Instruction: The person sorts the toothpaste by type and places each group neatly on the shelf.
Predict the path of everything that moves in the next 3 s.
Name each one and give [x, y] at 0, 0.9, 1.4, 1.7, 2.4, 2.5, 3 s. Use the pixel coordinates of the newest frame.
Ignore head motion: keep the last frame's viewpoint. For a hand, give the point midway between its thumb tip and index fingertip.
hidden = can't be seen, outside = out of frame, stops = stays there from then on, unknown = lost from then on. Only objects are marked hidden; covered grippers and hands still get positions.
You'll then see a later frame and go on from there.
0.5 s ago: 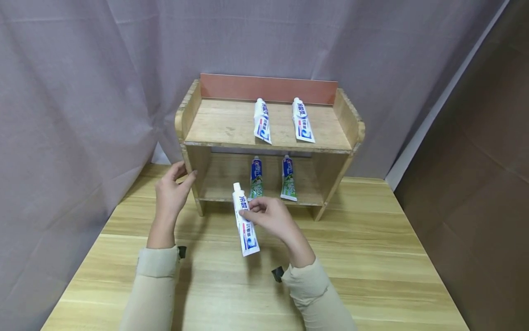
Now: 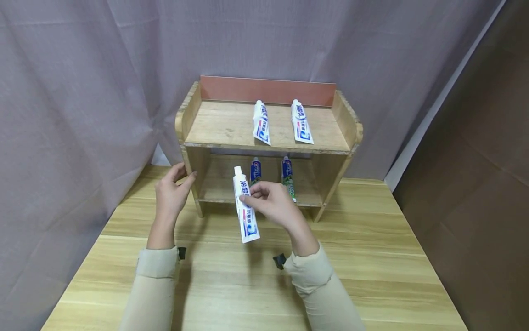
white toothpaste tube: [246, 207] [241, 191] [237, 180] [236, 172] [230, 148] [229, 140] [222, 114]
right hand: [253, 198] [249, 183] [246, 171] [244, 164] [239, 139] [238, 133] [231, 109]

